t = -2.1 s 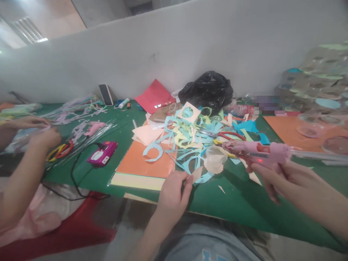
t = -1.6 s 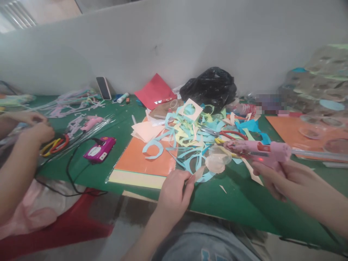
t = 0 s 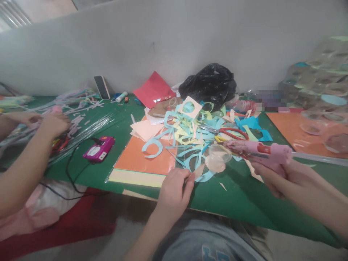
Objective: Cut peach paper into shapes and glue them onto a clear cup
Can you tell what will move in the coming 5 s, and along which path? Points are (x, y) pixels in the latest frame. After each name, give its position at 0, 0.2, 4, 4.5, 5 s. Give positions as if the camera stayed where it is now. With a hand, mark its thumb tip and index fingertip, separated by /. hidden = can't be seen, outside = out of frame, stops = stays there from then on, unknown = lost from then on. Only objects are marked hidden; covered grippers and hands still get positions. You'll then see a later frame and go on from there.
peach paper piece: (198, 173) (198, 173) (219, 186) (225, 180) (210, 158)
left hand: (190, 176)/(191, 181) (191, 176)/(192, 181) (212, 178)/(216, 181) (216, 179)/(217, 181) (211, 162)/(206, 166)

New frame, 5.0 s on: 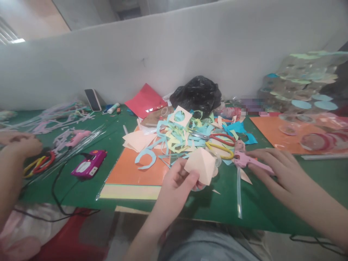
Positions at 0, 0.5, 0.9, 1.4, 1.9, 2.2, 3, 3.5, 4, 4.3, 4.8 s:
peach paper piece: (200, 166) (218, 163) (213, 158) (212, 158) (212, 157) (209, 157) (204, 164) (199, 150) (194, 136) (192, 129) (181, 123)
small clear plastic cup: (214, 165) (214, 165) (214, 165) (214, 165) (214, 165) (214, 165) (214, 165) (210, 164) (214, 155) (197, 142) (181, 133)
left hand: (200, 170)/(197, 174) (206, 160)/(202, 176) (202, 154)/(193, 166) (200, 155)/(192, 165) (201, 154)/(193, 165) (195, 149)/(192, 164) (186, 151)/(190, 164) (214, 168)/(209, 163) (209, 151)/(207, 150) (194, 140)/(192, 141) (185, 133)/(181, 131)

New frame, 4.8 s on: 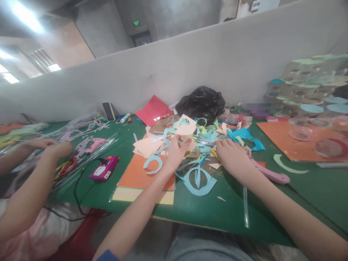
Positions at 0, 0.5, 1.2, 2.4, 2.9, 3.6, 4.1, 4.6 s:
small clear plastic cup: (185, 140) (188, 141) (191, 142) (178, 140) (183, 142) (186, 144) (188, 144) (186, 147)
scissors with red and yellow handles: (215, 149) (215, 148) (222, 136) (221, 151) (222, 152) (225, 153) (222, 153) (217, 156)
left hand: (190, 139)/(186, 138) (192, 140)/(188, 139) (195, 142)/(190, 142) (183, 136)/(178, 138) (187, 138)/(183, 137) (190, 141)/(190, 138) (189, 139)/(189, 139) (193, 136)/(190, 135)
right hand: (223, 151)/(220, 149) (221, 150)/(217, 147) (222, 139)/(219, 131) (208, 143)/(215, 154) (210, 143)/(217, 157) (211, 141)/(220, 156) (208, 144)/(219, 155) (202, 150)/(214, 157)

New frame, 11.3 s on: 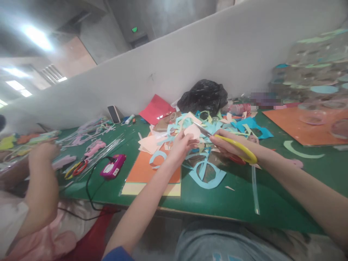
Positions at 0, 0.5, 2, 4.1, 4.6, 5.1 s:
peach paper piece: (192, 131) (193, 132) (192, 133) (184, 133) (187, 135) (185, 131)
small clear plastic cup: (192, 139) (192, 140) (191, 141) (184, 139) (185, 141) (184, 138)
left hand: (196, 135)/(193, 131) (198, 133)/(194, 129) (195, 133)/(195, 131) (187, 130)/(184, 128) (188, 132)/(184, 131) (186, 128)/(181, 129)

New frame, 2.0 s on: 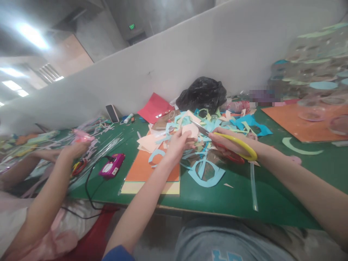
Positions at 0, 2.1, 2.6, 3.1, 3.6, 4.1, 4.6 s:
peach paper piece: (190, 131) (182, 131) (186, 133) (183, 130) (186, 128) (193, 132) (188, 130)
small clear plastic cup: (190, 139) (183, 138) (184, 140) (183, 137) (185, 136) (191, 139) (187, 138)
left hand: (194, 131)/(194, 129) (185, 129)/(182, 126) (187, 130)/(183, 129) (184, 126)/(180, 128) (189, 127)/(179, 129) (197, 131)/(191, 129) (192, 129)/(184, 127)

